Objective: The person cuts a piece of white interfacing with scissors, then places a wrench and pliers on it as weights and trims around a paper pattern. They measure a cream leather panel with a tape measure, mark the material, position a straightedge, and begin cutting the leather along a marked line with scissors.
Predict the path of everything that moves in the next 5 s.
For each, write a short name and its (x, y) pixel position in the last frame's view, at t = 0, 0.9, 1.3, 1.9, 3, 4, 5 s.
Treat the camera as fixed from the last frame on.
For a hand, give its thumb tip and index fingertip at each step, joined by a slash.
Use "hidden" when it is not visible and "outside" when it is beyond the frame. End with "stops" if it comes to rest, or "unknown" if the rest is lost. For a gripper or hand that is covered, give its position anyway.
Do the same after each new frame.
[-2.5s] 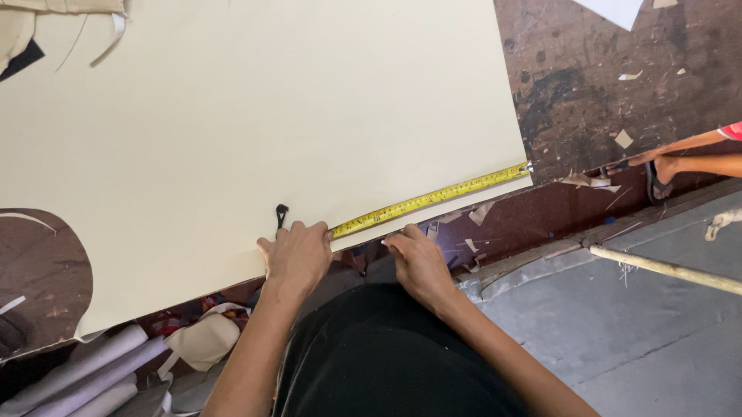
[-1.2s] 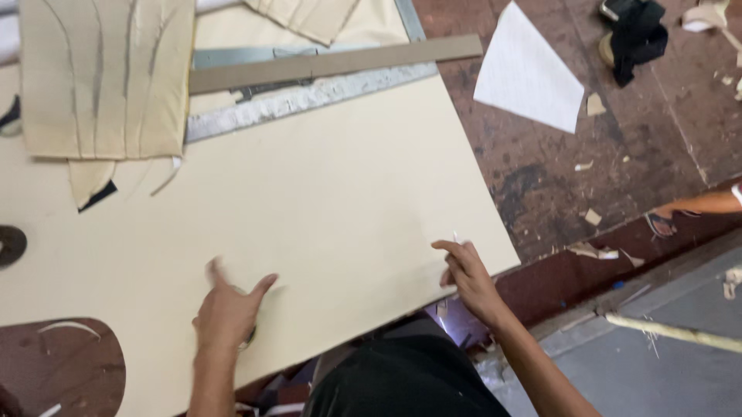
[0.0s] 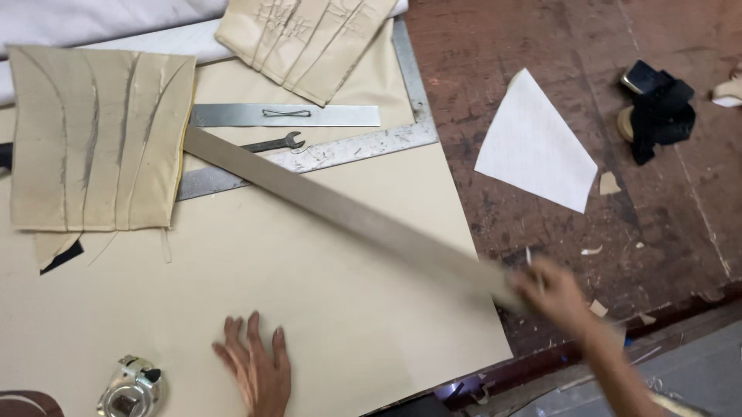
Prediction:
long brown straightedge: (348, 217) (336, 351) (328, 342) (320, 334) (324, 336) (322, 325) (326, 347)
white chalk stick: (530, 259) outside outside outside hidden (311, 204) (378, 374)
left hand: (280, 331)/(253, 313) (303, 261)/(296, 236) (298, 258)/(288, 232) (288, 257)/(283, 231) (294, 261)/(290, 234) (315, 309)/(299, 234) (316, 305)/(301, 230)
right hand: (513, 281)/(521, 289) outside outside outside outside (315, 212)/(313, 201) outside

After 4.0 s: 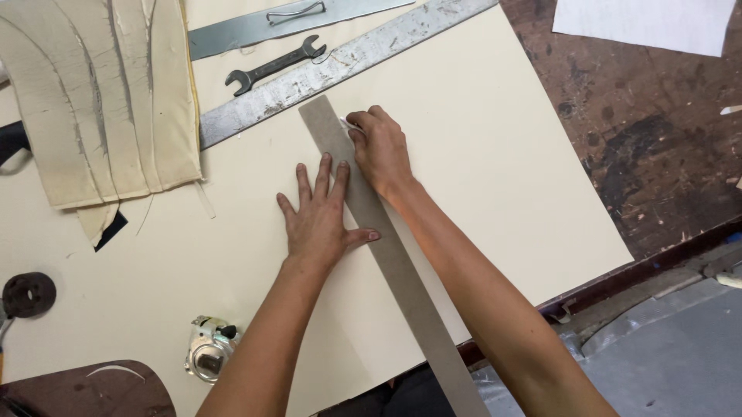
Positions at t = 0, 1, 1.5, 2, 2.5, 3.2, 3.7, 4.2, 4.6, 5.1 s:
silver tape measure with yellow blade: (211, 352) (211, 352) (211, 352) (211, 352) (211, 352) (211, 352) (213, 336) (457, 346) (508, 356) (497, 404)
long brown straightedge: (392, 257) (400, 283) (394, 291) (416, 206) (370, 105) (322, 65) (330, 82) stops
white chalk stick: (349, 125) (462, 302) (514, 384) (606, 162) (525, 19) outside (529, 204) (475, 296) (492, 312) (351, 97)
left hand: (379, 244)/(343, 164) (378, 240)/(344, 159) (378, 289)/(354, 204) (349, 235)/(340, 195) (309, 179)/(280, 147) (293, 138)/(262, 102) (250, 321)/(195, 327) (491, 335)/(436, 329) (508, 329)/(472, 333) (460, 350)/(462, 348)
right hand: (355, 134)/(350, 121) outside/(503, 390) outside/(502, 384) (603, 220)/(592, 172) (531, 78)/(523, 34) (516, 28)/outside (531, 202)/(505, 187) (467, 329)/(465, 322) (524, 345)/(500, 335) (342, 113)/(332, 111)

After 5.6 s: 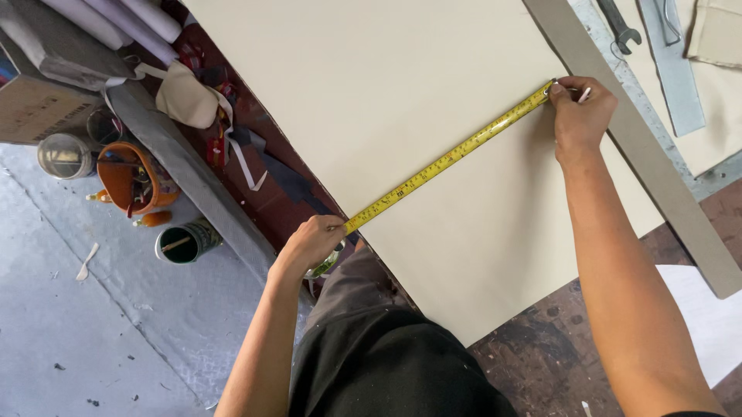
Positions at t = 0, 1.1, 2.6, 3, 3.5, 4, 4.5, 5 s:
silver tape measure with yellow blade: (325, 257) (322, 262) (323, 259) (343, 164) (365, 68) stops
long brown straightedge: (614, 116) (614, 116) (640, 60) (600, 48) (601, 46) (658, 47) (653, 46) (664, 68)
white chalk stick: (583, 96) (564, 114) hidden (726, 194) (705, 238) (704, 250) (704, 253) (713, 307)
left hand: (342, 231)/(344, 225) (328, 230)/(323, 231) (327, 230)/(322, 232) (349, 170)/(304, 148) (459, 62)/(464, 9) (507, 56)/(524, 34) (510, 50)/(528, 28) (507, 49)/(523, 31)
right hand: (553, 86)/(555, 83) (563, 120)/(559, 107) (604, 111)/(597, 91) (653, 216)/(701, 191) (658, 249)/(689, 229) (657, 259)/(690, 236) (656, 260)/(691, 238) (656, 288)/(709, 294)

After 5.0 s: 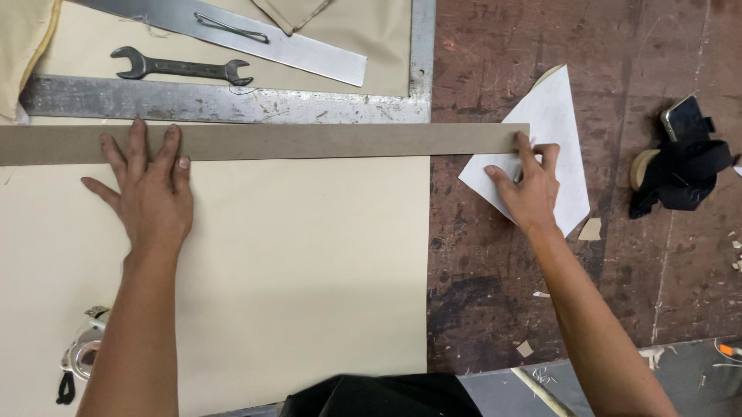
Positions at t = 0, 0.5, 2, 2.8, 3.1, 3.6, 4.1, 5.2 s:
silver tape measure with yellow blade: (86, 347) (86, 347) (86, 347) (86, 347) (86, 347) (86, 347) (86, 347) (5, 324)
long brown straightedge: (249, 141) (238, 139) (245, 137) (251, 144) (256, 145) (245, 141) (237, 216) (325, 201)
white chalk stick: (531, 144) hidden (450, 136) hidden hidden (483, 124) (481, 223) hidden
white interfacing piece: (536, 156) (579, 148) stops
left hand: (185, 163)/(179, 134) (187, 162)/(177, 130) (214, 152)/(170, 122) (214, 154)/(164, 119) (213, 155)/(164, 125) (211, 160)/(167, 124) (243, 245)/(208, 206) (55, 289)/outside
right hand: (490, 168)/(521, 135) (569, 155)/(596, 139) (451, 155)/(445, 128) (266, 176)/(259, 171) (429, 167)/(424, 162) (463, 158)/(473, 125) (461, 258)/(469, 232) (339, 245)/(339, 205)

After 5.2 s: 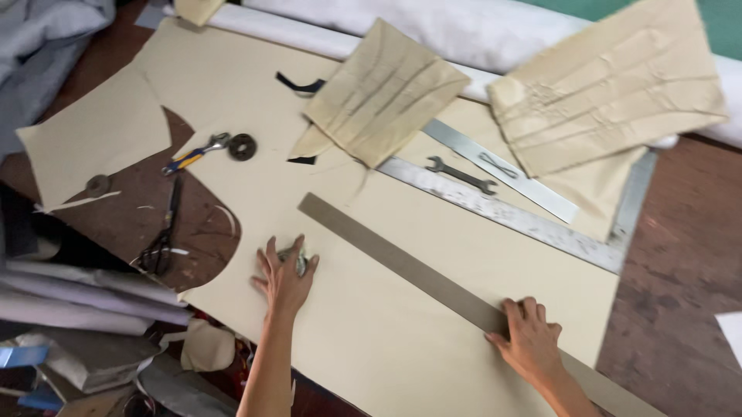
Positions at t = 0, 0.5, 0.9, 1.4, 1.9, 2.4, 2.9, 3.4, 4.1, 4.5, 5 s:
long brown straightedge: (470, 307) (473, 242) (484, 140) (571, 181) stops
black scissors: (165, 232) (162, 226) (264, 273) (401, 336) (626, 368) (683, 342) (663, 330) (650, 322) (610, 301) (595, 292) (575, 284)
left hand: (309, 261)/(296, 238) (204, 221)/(168, 206) unknown
right hand: (493, 335)/(507, 302) (526, 289)/(529, 271) (502, 139)/(495, 117) (446, 336)/(436, 339) outside outside/(723, 379) outside/(706, 359) (718, 354)/(690, 349) (671, 333)/(649, 328) (653, 324)/(630, 319) (632, 310)/(609, 303)

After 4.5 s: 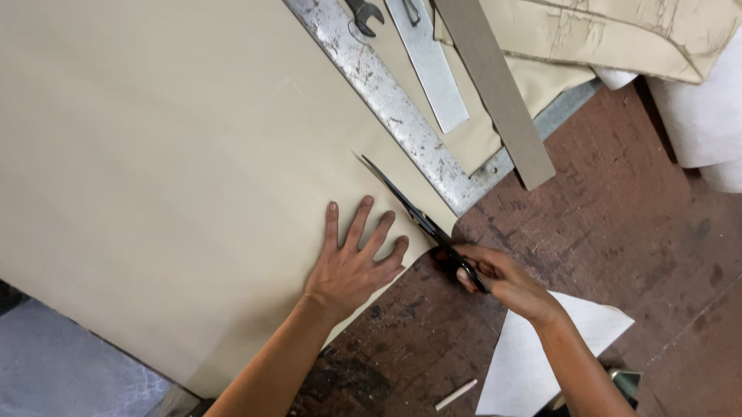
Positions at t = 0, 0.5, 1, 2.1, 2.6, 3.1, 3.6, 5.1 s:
black scissors: (427, 225) (414, 209) (399, 193) (366, 157) (397, 197) (325, 369) (107, 398) (59, 331)
left hand: (390, 274)/(405, 238) (385, 275)/(404, 241) (388, 275)/(406, 242) (393, 273)/(405, 241) (374, 255)/(385, 231) (74, 195)/(95, 159) (119, 236)/(162, 214) (97, 221)/(144, 184)
right hand: (460, 274)/(444, 260) (450, 255)/(436, 238) (430, 238)/(414, 231) (393, 206)/(385, 205) (415, 245)/(406, 238) outside/(318, 404) outside outside

